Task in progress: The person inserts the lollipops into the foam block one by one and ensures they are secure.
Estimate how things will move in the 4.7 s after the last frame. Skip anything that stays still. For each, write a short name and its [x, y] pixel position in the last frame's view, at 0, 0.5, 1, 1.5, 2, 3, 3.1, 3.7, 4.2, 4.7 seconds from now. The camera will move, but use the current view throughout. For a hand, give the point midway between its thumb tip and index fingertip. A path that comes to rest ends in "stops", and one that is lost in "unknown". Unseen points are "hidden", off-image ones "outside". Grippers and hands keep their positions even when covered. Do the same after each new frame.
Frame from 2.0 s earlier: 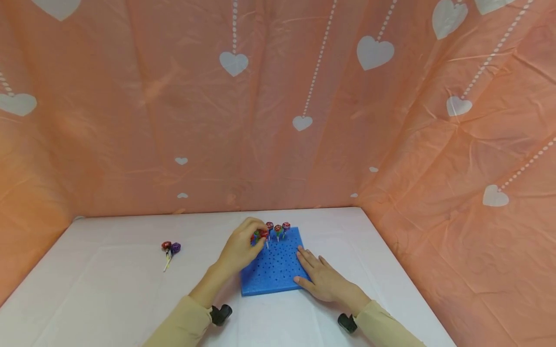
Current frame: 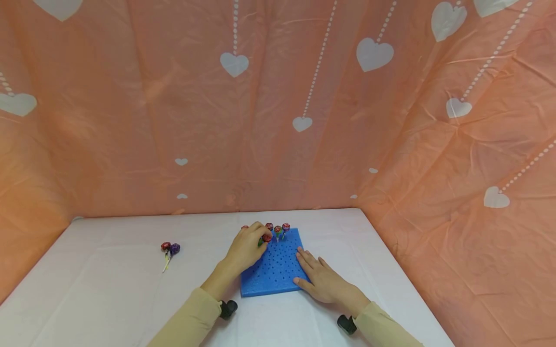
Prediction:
left hand: [267, 241] [268, 240] [263, 237] [240, 236] [209, 237] [165, 241] [165, 242] [165, 245] [164, 245] [156, 237]

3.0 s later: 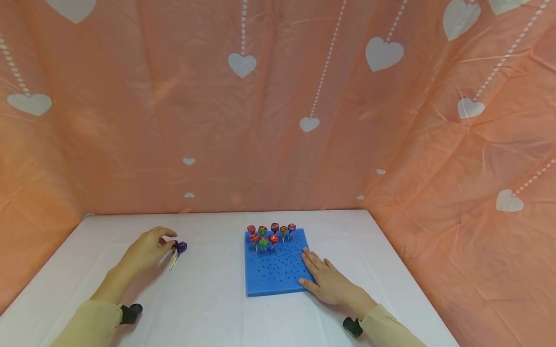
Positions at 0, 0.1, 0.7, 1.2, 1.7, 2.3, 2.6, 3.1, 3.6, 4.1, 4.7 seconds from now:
dark red lollipop with yellow stick: hidden hidden [174, 244] [172, 243] [166, 238] [177, 226] [189, 221] [219, 222] [244, 225] [266, 227] [281, 232]
left hand: [173, 240] [173, 240] [173, 243] [171, 243] [164, 235] [175, 223] [187, 217] [215, 221] [241, 224] [265, 226] [281, 233]

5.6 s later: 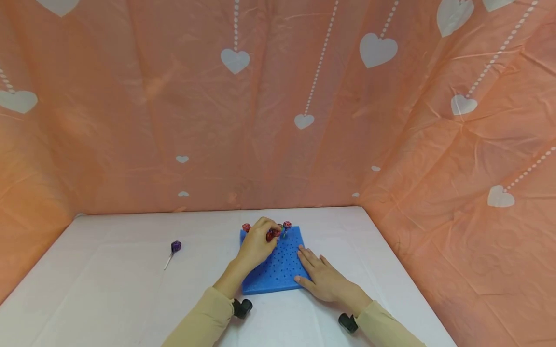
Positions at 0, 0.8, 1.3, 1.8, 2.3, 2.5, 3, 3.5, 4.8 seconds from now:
left hand: [277, 234] [276, 237] [277, 237] [274, 232] [257, 229] [246, 228] [214, 224] [181, 227] [174, 245]

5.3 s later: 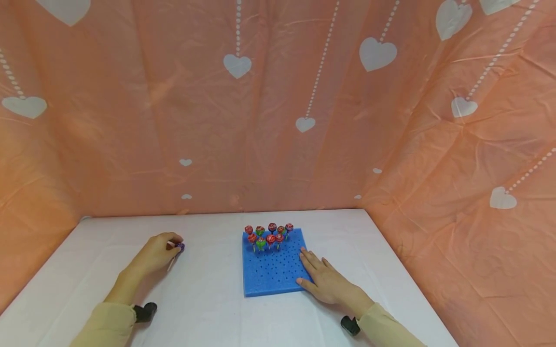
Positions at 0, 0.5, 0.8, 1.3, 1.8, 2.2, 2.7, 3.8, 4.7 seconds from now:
purple lollipop: [180, 247] [181, 239] [189, 234] [208, 232] [231, 230] [249, 233] [271, 235] [286, 234] [285, 238]
left hand: [178, 246] [180, 239] [186, 234] [208, 233] [229, 230] [249, 234] [271, 235] [286, 236] [285, 239]

